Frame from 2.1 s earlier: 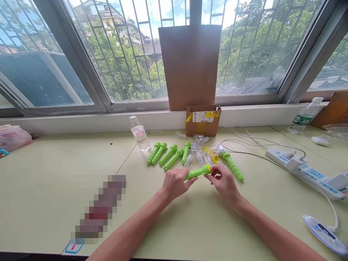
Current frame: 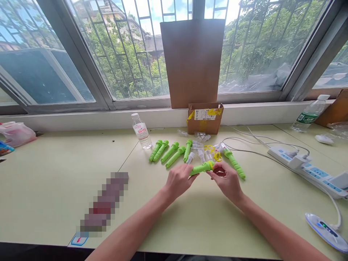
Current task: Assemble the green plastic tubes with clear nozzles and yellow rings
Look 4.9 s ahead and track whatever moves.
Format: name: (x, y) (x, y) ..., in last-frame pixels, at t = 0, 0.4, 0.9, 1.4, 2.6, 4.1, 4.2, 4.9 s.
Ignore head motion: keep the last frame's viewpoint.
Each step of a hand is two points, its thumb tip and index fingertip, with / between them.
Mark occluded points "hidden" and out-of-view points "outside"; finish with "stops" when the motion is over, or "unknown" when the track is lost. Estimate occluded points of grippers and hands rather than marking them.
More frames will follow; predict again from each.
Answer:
yellow ring: (211, 165) (210, 165) (210, 165) (210, 164) (209, 165) (205, 168) stops
left hand: (197, 173)/(192, 173) (199, 175)/(192, 174) (200, 173)/(192, 178) (201, 178)/(194, 172) (200, 170)/(196, 174) (204, 178)/(198, 179) stops

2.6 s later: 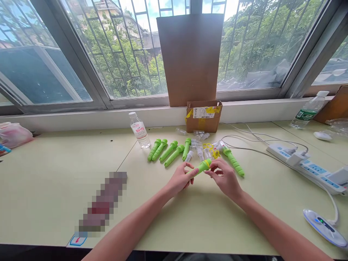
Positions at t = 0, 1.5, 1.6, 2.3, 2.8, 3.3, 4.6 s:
left hand: (199, 169)/(195, 172) (203, 176)/(197, 177) (202, 173)/(199, 177) (203, 174)/(198, 177) (205, 178)/(197, 177) (205, 180)/(197, 175) (203, 173)/(200, 180)

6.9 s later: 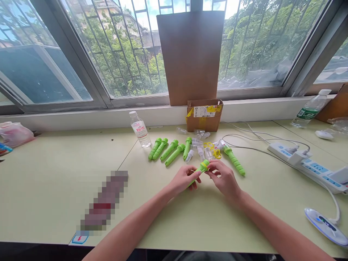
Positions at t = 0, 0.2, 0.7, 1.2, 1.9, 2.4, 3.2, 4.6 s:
green plastic tube: (198, 173) (199, 171) (199, 173) (199, 171) (197, 167) (195, 165) (195, 165) (193, 163)
yellow ring: (204, 165) (204, 165) (205, 166) (205, 165) (202, 161) (199, 158) (200, 159) (196, 156)
left hand: (203, 171)/(201, 177) (203, 172)/(200, 176) (204, 171)/(200, 180) (204, 172)/(200, 180) (200, 167)/(198, 173) (197, 165)/(196, 171) (197, 165)/(196, 172) (194, 162)/(194, 169)
right hand: (207, 171)/(208, 171) (207, 171)/(208, 171) (206, 172)/(207, 169) (207, 171)/(207, 170) (216, 161)/(212, 162) (221, 156)/(216, 157) (225, 152)/(222, 147) (201, 171)/(201, 159)

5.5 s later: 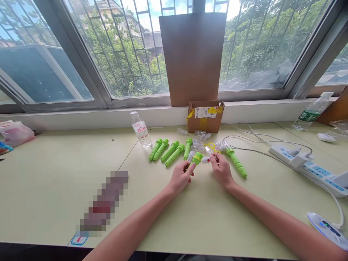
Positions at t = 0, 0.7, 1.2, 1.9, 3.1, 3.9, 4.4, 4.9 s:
green plastic tube: (194, 163) (198, 173) (193, 170) (195, 171) (188, 164) (188, 164) (191, 166) (193, 173)
yellow ring: (197, 158) (205, 171) (200, 169) (200, 171) (188, 160) (189, 159) (196, 161) (199, 172)
white plastic nozzle: (206, 159) (213, 166) (210, 169) (208, 172) (189, 151) (189, 150) (204, 155) (205, 172)
clear plastic cap: (209, 152) (209, 152) (209, 152) (209, 152) (210, 154) (209, 165) (227, 156) (208, 171)
left hand: (195, 164)/(195, 170) (199, 177)/(198, 173) (193, 173)/(193, 168) (189, 170)/(192, 171) (194, 167)/(189, 166) (194, 167)/(190, 166) (193, 171)/(192, 168) (190, 178)/(194, 174)
right hand: (212, 156)/(211, 158) (213, 160)/(213, 167) (205, 171)/(203, 167) (206, 168)/(213, 181) (210, 163)/(208, 159) (207, 166)/(204, 158) (235, 151)/(233, 157) (212, 164)/(210, 168)

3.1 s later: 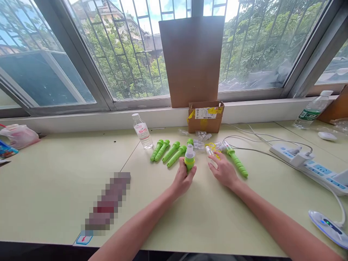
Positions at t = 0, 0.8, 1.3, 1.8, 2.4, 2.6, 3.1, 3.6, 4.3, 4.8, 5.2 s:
green plastic tube: (189, 165) (189, 164) (192, 166) (194, 173) (192, 171) (195, 172) (195, 175) (195, 175) (195, 169) stops
yellow ring: (189, 160) (190, 159) (197, 161) (200, 172) (197, 172) (200, 172) (199, 175) (199, 175) (205, 171) stops
white plastic nozzle: (190, 152) (190, 151) (204, 155) (206, 172) (206, 172) (208, 173) (207, 176) (207, 177) (210, 174) stops
clear plastic cap: (211, 154) (209, 165) (228, 156) (209, 171) (210, 173) (211, 173) (210, 177) (210, 177) (212, 175) stops
left hand: (195, 167)/(190, 166) (195, 167)/(191, 166) (194, 171)/(193, 168) (191, 178)/(196, 174) (199, 179)/(191, 170) (201, 180)/(194, 172) (200, 182)/(192, 175) (201, 180)/(195, 172) (201, 178)/(197, 162) (184, 157)/(183, 164) (188, 159)/(184, 163)
right hand: (211, 163)/(209, 159) (208, 166)/(204, 159) (235, 150)/(233, 156) (212, 164)/(211, 168) (206, 175)/(201, 168) (205, 176)/(202, 167) (205, 181)/(199, 172) (204, 181)/(199, 171) (203, 176)/(204, 171) (205, 174)/(205, 169) (206, 174)/(206, 169)

